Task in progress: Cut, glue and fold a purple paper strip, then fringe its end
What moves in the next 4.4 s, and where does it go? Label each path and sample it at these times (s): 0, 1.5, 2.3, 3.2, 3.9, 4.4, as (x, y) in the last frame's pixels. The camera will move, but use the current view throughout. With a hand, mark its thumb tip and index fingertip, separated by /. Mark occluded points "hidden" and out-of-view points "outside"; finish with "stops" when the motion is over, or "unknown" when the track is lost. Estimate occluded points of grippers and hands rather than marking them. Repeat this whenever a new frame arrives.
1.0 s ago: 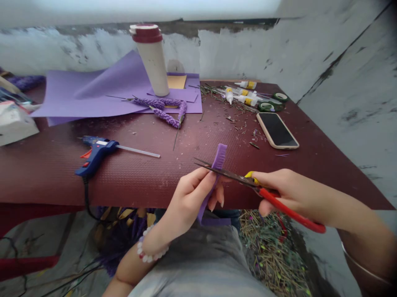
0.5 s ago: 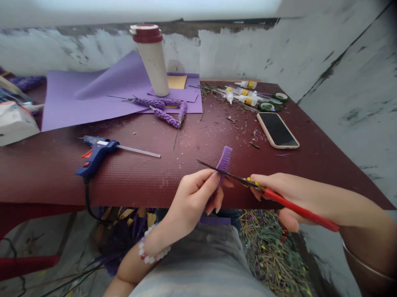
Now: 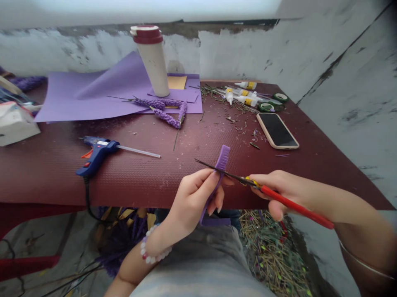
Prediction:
red and yellow handled scissors: (253, 184) (239, 173) (239, 175) (240, 176) (249, 179) (250, 183)
fringed purple paper strip: (217, 181) (203, 182) (203, 182) (204, 183) (210, 182) (212, 181)
left hand: (223, 170)/(233, 187) (216, 164)/(209, 178) (216, 165)/(211, 182) (215, 168)/(210, 186) (214, 168)/(226, 181) (217, 170)/(229, 184)
right hand: (250, 204)/(255, 203) (232, 187)/(240, 177) (244, 178)/(246, 182) (236, 184)/(250, 183) (244, 198)/(258, 195) (251, 212)/(256, 201)

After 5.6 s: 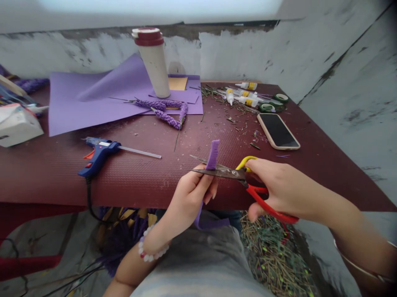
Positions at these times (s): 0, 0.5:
right hand: (237, 209)/(249, 183) (239, 189)/(260, 188)

